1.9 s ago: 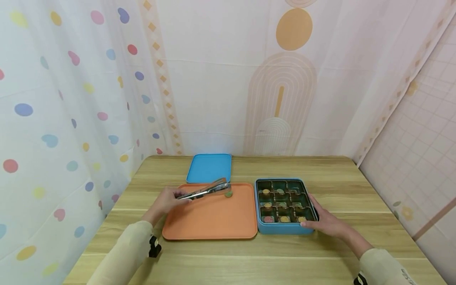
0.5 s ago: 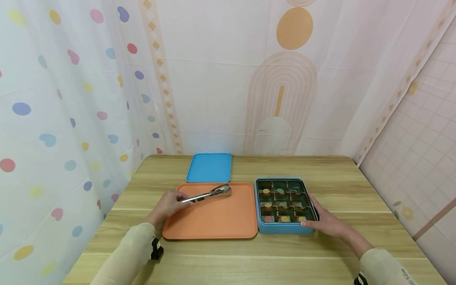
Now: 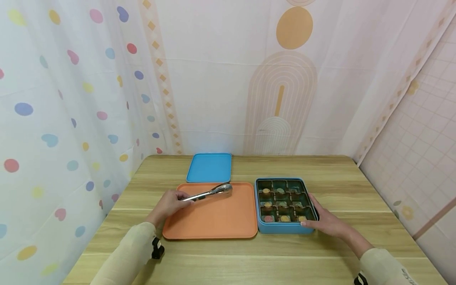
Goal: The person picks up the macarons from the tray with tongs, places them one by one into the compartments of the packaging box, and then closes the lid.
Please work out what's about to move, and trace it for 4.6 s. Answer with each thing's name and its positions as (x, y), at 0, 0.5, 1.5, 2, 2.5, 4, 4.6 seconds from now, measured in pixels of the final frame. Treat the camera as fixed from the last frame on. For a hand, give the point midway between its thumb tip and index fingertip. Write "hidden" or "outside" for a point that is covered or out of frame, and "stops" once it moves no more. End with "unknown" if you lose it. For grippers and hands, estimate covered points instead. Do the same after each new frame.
metal tongs: (205, 194) (211, 191) (242, 177) (263, 179) (270, 181) (243, 171) (216, 167)
green macaron: (228, 191) hidden hidden hidden hidden (294, 191) (294, 191)
left hand: (183, 201) (188, 198) (219, 185) (238, 186) (246, 187) (223, 179) (199, 175)

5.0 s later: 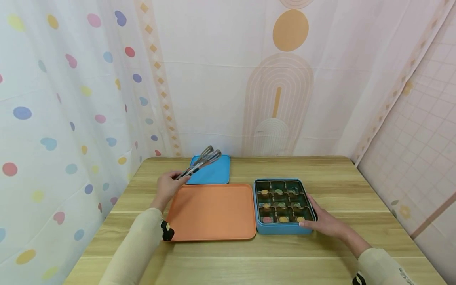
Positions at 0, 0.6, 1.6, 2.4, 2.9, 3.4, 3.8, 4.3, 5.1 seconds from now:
metal tongs: (194, 168) (166, 168) (145, 179) (145, 183) (146, 185) (146, 186) (146, 188) stops
left hand: (178, 176) (153, 178) (132, 188) (131, 194) (131, 194) (133, 196) (134, 196) (135, 187) (165, 172)

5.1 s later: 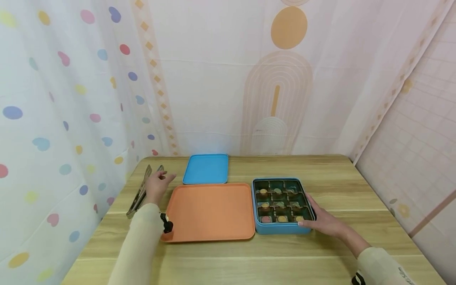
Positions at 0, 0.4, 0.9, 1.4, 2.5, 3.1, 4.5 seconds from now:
blue box lid: (207, 169) (207, 169) (207, 169) (207, 169) (208, 170) (208, 168) (206, 158)
left hand: (162, 172) (169, 173) (174, 174) (175, 175) (175, 174) (176, 170) (172, 163)

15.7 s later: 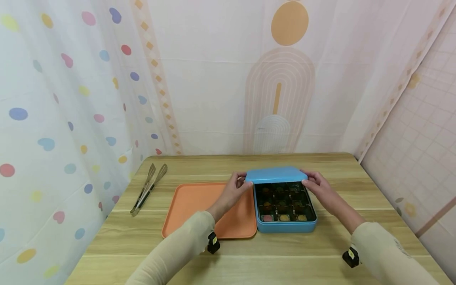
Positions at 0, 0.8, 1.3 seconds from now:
blue box lid: (276, 175) (285, 194) (285, 199)
left hand: (239, 177) (250, 197) (250, 205)
right hand: (290, 174) (299, 200) (298, 205)

